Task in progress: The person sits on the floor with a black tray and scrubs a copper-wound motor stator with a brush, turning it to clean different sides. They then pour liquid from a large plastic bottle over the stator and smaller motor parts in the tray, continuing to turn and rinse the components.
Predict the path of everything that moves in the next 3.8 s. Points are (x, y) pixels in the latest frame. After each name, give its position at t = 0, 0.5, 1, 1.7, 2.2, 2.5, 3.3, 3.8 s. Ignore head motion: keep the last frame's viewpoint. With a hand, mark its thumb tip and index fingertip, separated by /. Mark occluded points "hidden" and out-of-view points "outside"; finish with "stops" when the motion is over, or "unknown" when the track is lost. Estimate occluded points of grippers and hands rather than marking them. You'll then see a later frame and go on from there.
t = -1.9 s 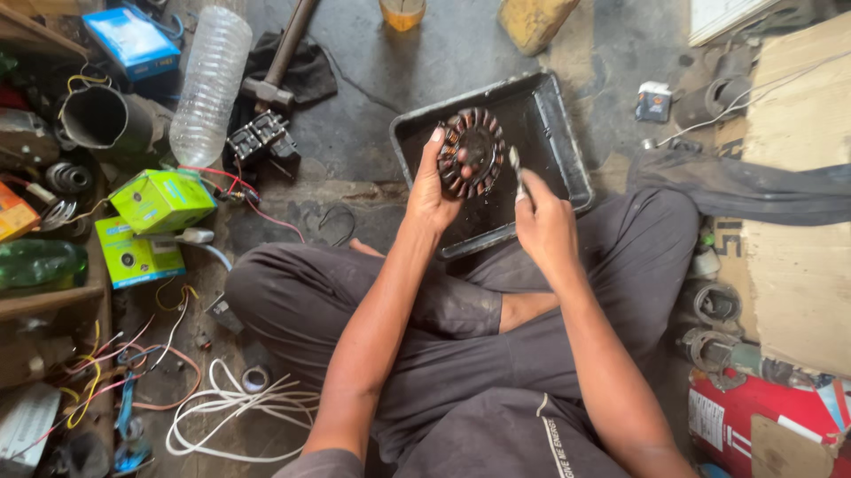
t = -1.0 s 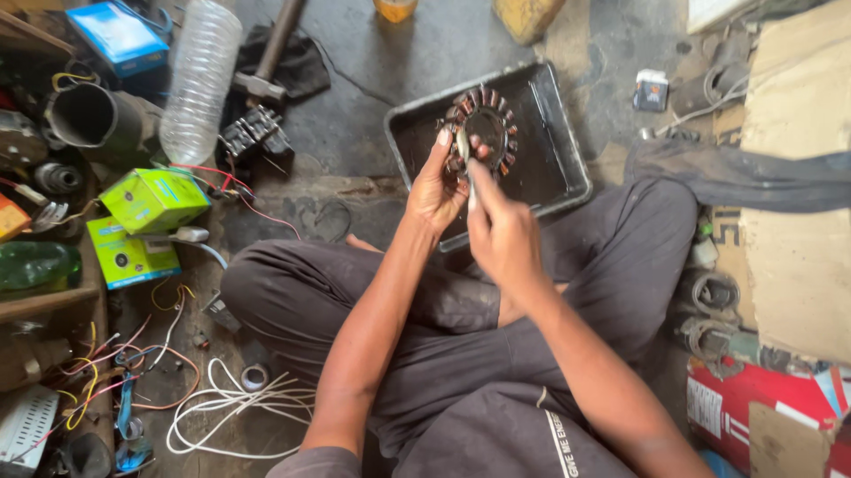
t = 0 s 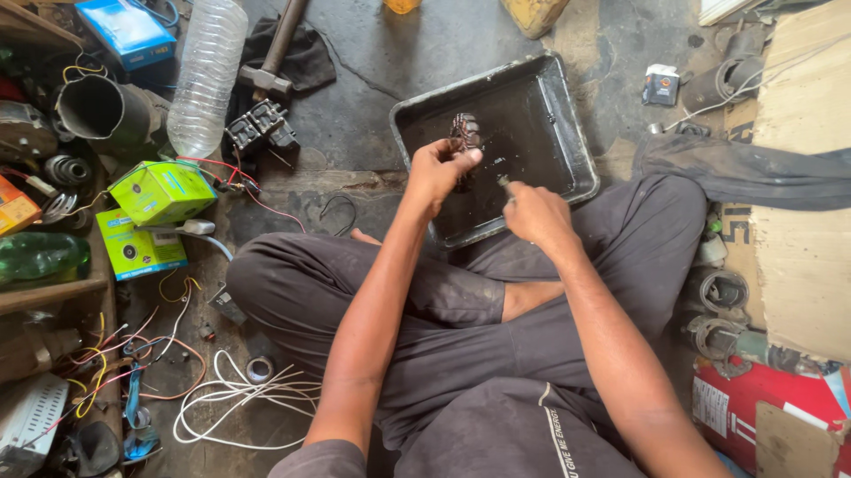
copper-wound motor stator: (467, 143) (470, 137) (490, 131) (501, 133) (504, 141) (509, 138) (472, 141) (482, 113)
small toothbrush-style brush: (509, 191) (519, 163) (475, 165) (479, 172) (535, 175) (558, 181) (507, 179) (526, 164)
left hand: (479, 152)/(476, 146) (452, 119)/(471, 131) (448, 124)/(477, 132) (452, 130)/(481, 137) (484, 143)/(506, 146) (516, 187)/(518, 148) (482, 145)/(468, 151) (421, 112)/(454, 105)
right hand: (513, 202)/(513, 190) (526, 186)/(522, 169) (485, 195)/(481, 156) (488, 207)/(486, 167) (552, 209)/(545, 177) (575, 215)/(569, 182) (515, 197)/(512, 189) (524, 195)/(527, 160)

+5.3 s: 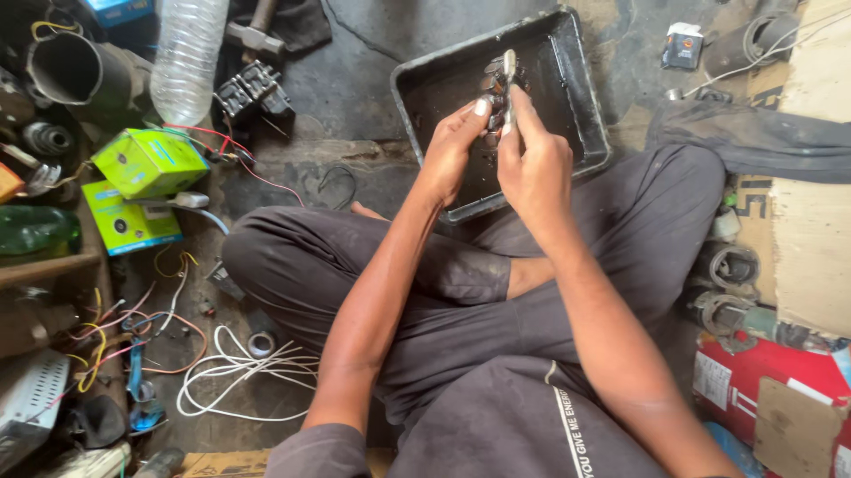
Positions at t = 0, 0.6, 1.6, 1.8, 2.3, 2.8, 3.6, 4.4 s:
copper-wound motor stator: (497, 101) (479, 118) (503, 104) (500, 108) (486, 121) (487, 121) (466, 107) (488, 121)
small toothbrush-style brush: (509, 85) (529, 152) (480, 97) (467, 117) (542, 126) (520, 135) (557, 124) (506, 131)
left hand: (485, 104)/(507, 105) (482, 118)/(468, 132) (452, 87)/(485, 98) (448, 98)/(485, 106) (444, 82)/(474, 109) (450, 87)/(473, 113) (410, 89)/(453, 98) (439, 95)/(475, 110)
right hand: (512, 133)/(516, 96) (526, 167)/(525, 147) (480, 145)/(482, 103) (474, 153)/(473, 106) (549, 151)/(544, 121) (530, 159)/(526, 131) (566, 147)/(566, 127) (516, 170)/(513, 133)

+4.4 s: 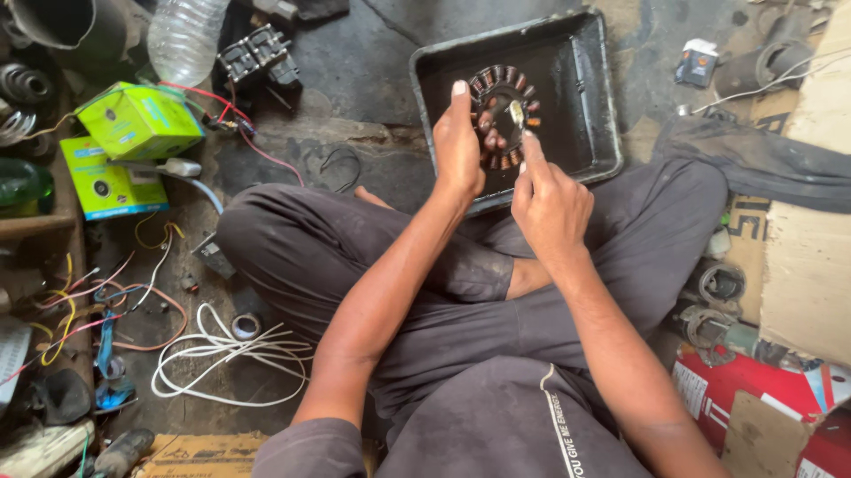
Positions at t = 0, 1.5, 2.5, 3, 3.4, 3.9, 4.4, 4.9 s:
copper-wound motor stator: (501, 117) (502, 118) (503, 111) (504, 107) (494, 104) (493, 83) (483, 73) (497, 100)
small toothbrush-style brush: (521, 129) (528, 131) (515, 153) (501, 155) (528, 145) (527, 152) (527, 153) (487, 150)
left hand: (455, 84)/(489, 104) (454, 82)/(494, 107) (454, 76)/(493, 99) (443, 73)/(492, 94) (441, 70)/(481, 92) (482, 76)/(492, 79) (415, 54)/(462, 66) (445, 64)/(474, 74)
right hand: (526, 169)/(528, 131) (529, 175)/(533, 139) (517, 190)/(521, 155) (508, 197)/(513, 157) (532, 183)/(534, 150) (532, 171)/(529, 155) (535, 193)/(536, 157) (499, 187)/(492, 151)

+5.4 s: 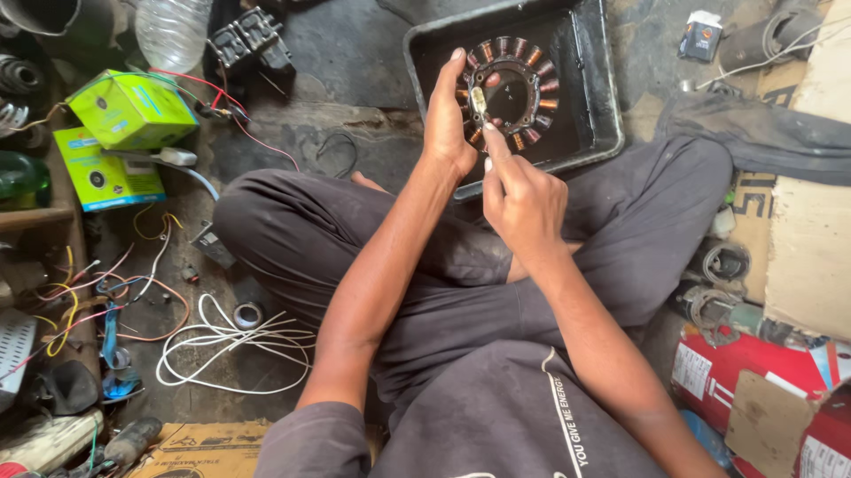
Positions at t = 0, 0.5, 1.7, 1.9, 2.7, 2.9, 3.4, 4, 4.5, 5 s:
copper-wound motor stator: (507, 93) (500, 87) (498, 96) (502, 88) (495, 80) (485, 85) (506, 72) stops
small toothbrush-style brush: (483, 118) (478, 133) (489, 121) (569, 124) (554, 118) (493, 118) (478, 106) (478, 99) (488, 82) (486, 87)
left hand: (453, 49)/(478, 60) (448, 56)/(468, 62) (452, 56)/(489, 68) (524, 80)/(488, 89) (465, 95)/(481, 66) (442, 48)/(470, 61) (446, 55)/(494, 50) (446, 57)/(489, 49) (450, 56)/(502, 44) (458, 61)/(507, 51)
right hand: (495, 169)/(491, 131) (488, 170)/(485, 130) (506, 157)/(501, 121) (574, 137)/(568, 116) (554, 153)/(560, 121) (500, 159)/(505, 124) (485, 139)/(485, 102) (482, 139)/(484, 99) (489, 121)/(489, 82) (487, 117)/(490, 74)

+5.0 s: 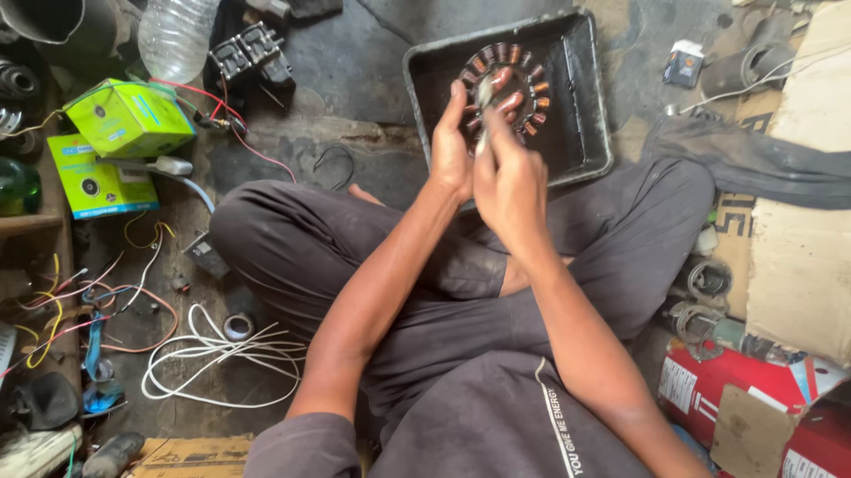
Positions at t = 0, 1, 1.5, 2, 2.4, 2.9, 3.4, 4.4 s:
small toothbrush-style brush: (484, 106) (487, 128) (478, 107) (477, 142) (470, 127) (463, 126) (550, 139) (482, 80)
left hand: (456, 80)/(503, 72) (451, 68)/(481, 77) (450, 74)/(491, 93) (449, 80)/(491, 90) (452, 80)/(496, 95) (444, 73)/(491, 87) (454, 85)/(476, 75) (453, 72)/(497, 79)
right hand: (484, 135)/(488, 94) (497, 164)/(497, 132) (482, 162)/(484, 124) (482, 180)/(485, 137) (474, 172)/(476, 131) (468, 162)/(467, 126) (544, 155)/(550, 150) (482, 128)/(481, 92)

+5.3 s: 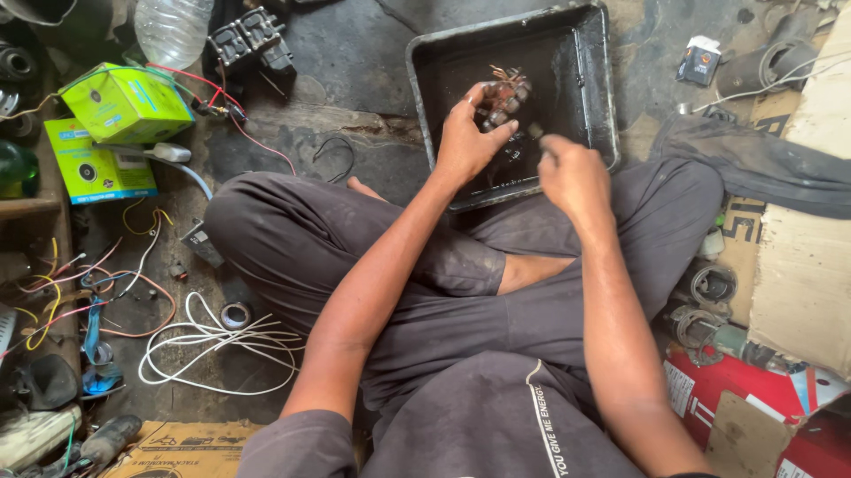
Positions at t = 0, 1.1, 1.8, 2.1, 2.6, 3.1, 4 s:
small toothbrush-style brush: (543, 141) (510, 116) (548, 123) (502, 119) (496, 123) (544, 149) (521, 115)
left hand: (515, 124)/(506, 93) (504, 119)/(500, 83) (503, 110)/(481, 93) (497, 111)/(486, 93) (507, 112)/(489, 95) stops
right hand: (546, 154)/(542, 137) (512, 157)/(511, 123) (544, 158)/(544, 130) (508, 152)/(506, 119) (510, 151)/(507, 120) (544, 166)/(538, 147) (527, 144)/(528, 113)

